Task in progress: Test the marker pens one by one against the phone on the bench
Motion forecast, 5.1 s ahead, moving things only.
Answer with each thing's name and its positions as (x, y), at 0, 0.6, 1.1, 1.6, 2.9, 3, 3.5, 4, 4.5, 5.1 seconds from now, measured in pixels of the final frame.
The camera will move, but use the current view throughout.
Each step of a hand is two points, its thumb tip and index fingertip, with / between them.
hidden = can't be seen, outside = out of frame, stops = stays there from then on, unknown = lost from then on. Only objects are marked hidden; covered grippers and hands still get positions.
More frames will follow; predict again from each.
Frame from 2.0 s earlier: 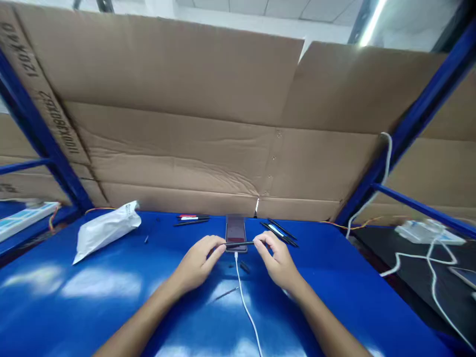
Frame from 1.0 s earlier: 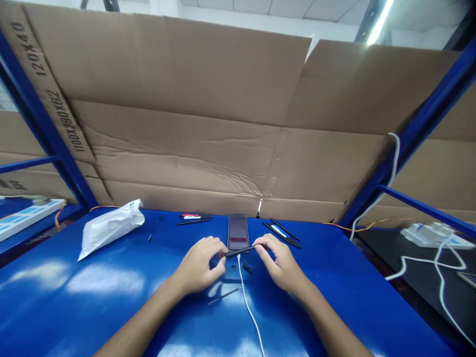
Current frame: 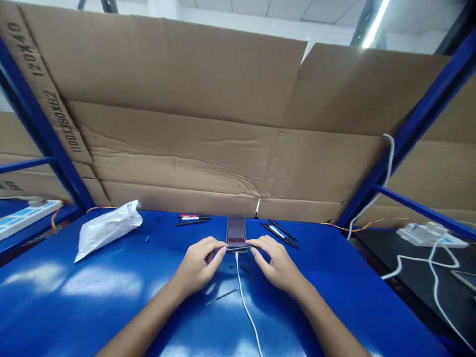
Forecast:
black pen barrel: (237, 249) (239, 256) (254, 239) (241, 246) (232, 279) (236, 278) stops
small black pen tip: (231, 267) (231, 267) (231, 267) (231, 267) (231, 267) (231, 267) (232, 266) (233, 260) (233, 253) (237, 261)
left hand: (224, 249)/(230, 250) (224, 247)/(219, 260) (222, 242)/(219, 249) (223, 241)/(224, 238) (226, 275)/(225, 275) (227, 265)/(226, 269) (231, 265)/(232, 268) (229, 256)/(230, 261) (234, 257)/(233, 252) (235, 264)/(236, 263)
right hand: (252, 250)/(245, 246) (246, 258)/(241, 258) (251, 247)/(252, 252) (251, 253)/(243, 247) (236, 283)/(237, 276) (241, 269)/(240, 263) (252, 265)/(252, 265) (258, 261)/(257, 264) (247, 260)/(245, 257) (244, 265)/(242, 265)

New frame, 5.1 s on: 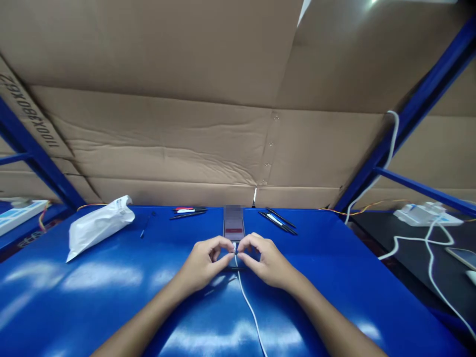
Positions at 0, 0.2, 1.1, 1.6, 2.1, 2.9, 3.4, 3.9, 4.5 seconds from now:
thin pen refill: (224, 282) (224, 282) (224, 282) (224, 282) (224, 282) (231, 257) (235, 242) (235, 248) (234, 287)
small black pen tip: (234, 252) (235, 252) (223, 250) stops
left hand: (232, 254)/(233, 253) (233, 254)/(238, 255) (220, 248)/(223, 249) (228, 262)/(228, 261) (217, 286)/(218, 285) (219, 286)/(222, 288) (222, 249)/(231, 245) (226, 255)/(236, 249) (231, 287)/(232, 288)
right hand: (241, 254)/(239, 255) (241, 252)/(238, 253) (247, 256)/(244, 256) (247, 253)/(247, 256) (268, 227)/(265, 227) (262, 229)/(255, 225) (250, 241)/(246, 242) (245, 250)/(240, 250) (248, 257)/(237, 254)

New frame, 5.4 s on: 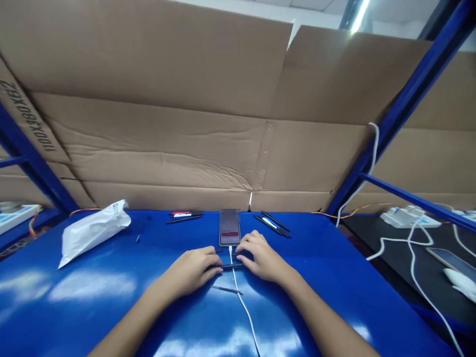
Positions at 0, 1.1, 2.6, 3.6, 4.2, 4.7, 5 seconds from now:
black pen barrel: (229, 266) (226, 256) (224, 267) (224, 267) (224, 267) (223, 267) (225, 254)
short black pen grip sleeve: (238, 262) (233, 256) (236, 268) (236, 268) (236, 268) (235, 268) (235, 251)
left hand: (220, 268)/(222, 270) (221, 259)/(224, 260) (222, 247)/(224, 251) (231, 248)/(230, 251) (234, 253)/(232, 250) (220, 271)/(220, 260) (221, 258)/(221, 260)
right hand: (239, 256)/(237, 255) (237, 254)/(235, 251) (237, 247)/(235, 241) (231, 246)/(228, 245) (233, 244)/(231, 242) (252, 225)/(250, 227) (246, 236)/(242, 236)

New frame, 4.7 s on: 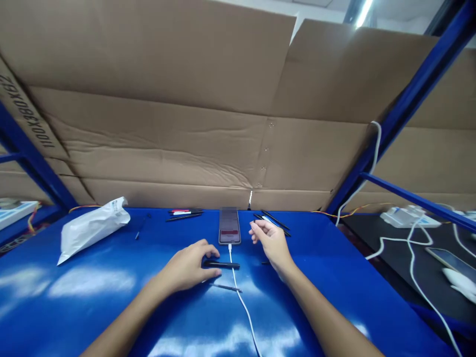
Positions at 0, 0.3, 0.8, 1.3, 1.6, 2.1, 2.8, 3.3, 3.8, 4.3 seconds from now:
black pen barrel: (222, 265) (224, 252) (228, 248) (215, 245) (220, 243) (221, 242) (226, 243) stops
thin pen refill: (227, 288) (227, 288) (227, 288) (225, 287) (231, 273) (246, 243) (238, 242) stops
short black pen grip sleeve: (235, 266) (235, 249) (236, 246) hidden hidden hidden hidden hidden hidden hidden
left hand: (220, 268)/(220, 258) (220, 256)/(221, 258) (219, 251)/(222, 250) (215, 246)/(218, 247) (214, 245)/(217, 246) (213, 243)/(215, 244) (218, 246)/(223, 244) stops
right hand: (251, 223)/(250, 225) (246, 234)/(241, 234) (242, 247)/(233, 245) (237, 296)/(236, 287) (238, 271)/(238, 273) (254, 244)/(253, 247) (243, 242)/(237, 239) (247, 238)/(246, 243) (247, 237)/(245, 242) (243, 245)/(242, 242)

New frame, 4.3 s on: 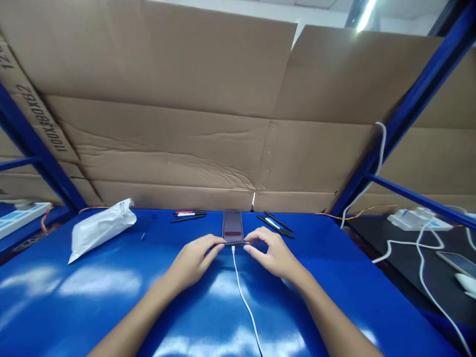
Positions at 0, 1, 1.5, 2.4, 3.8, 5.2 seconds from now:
black pen barrel: (231, 243) (231, 245) (231, 245) (236, 247) (236, 253) (229, 234)
left hand: (222, 246)/(228, 245) (221, 246)/(226, 244) (221, 245)/(226, 244) (223, 246)/(227, 249) (223, 250)/(229, 251) (220, 237)/(213, 216)
right hand: (247, 247)/(245, 244) (251, 237)/(251, 236) (245, 240)/(248, 240) (244, 239)/(248, 256) (243, 241)/(255, 262) (246, 232)/(243, 246)

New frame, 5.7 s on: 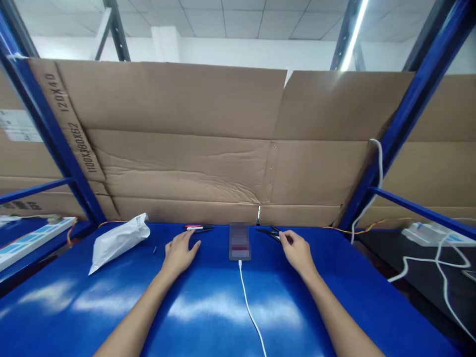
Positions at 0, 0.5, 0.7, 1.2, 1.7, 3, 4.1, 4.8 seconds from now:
slim black pen: (198, 231) (198, 238) (216, 244) (237, 259) (239, 259) (241, 257) (235, 278) (224, 269)
left hand: (196, 240)/(195, 230) (196, 236)/(197, 239) (213, 241)/(215, 248) (234, 261)/(235, 259) (231, 255)/(231, 269) (233, 257)/(234, 265) (234, 264)/(221, 279) (225, 260)/(226, 254)
right hand: (280, 232)/(279, 239) (281, 243)/(282, 245) (266, 241)/(267, 239) (251, 251)/(254, 266) (248, 257)/(251, 265) (252, 250)/(251, 259) (254, 250)/(255, 258) (258, 269)/(250, 269)

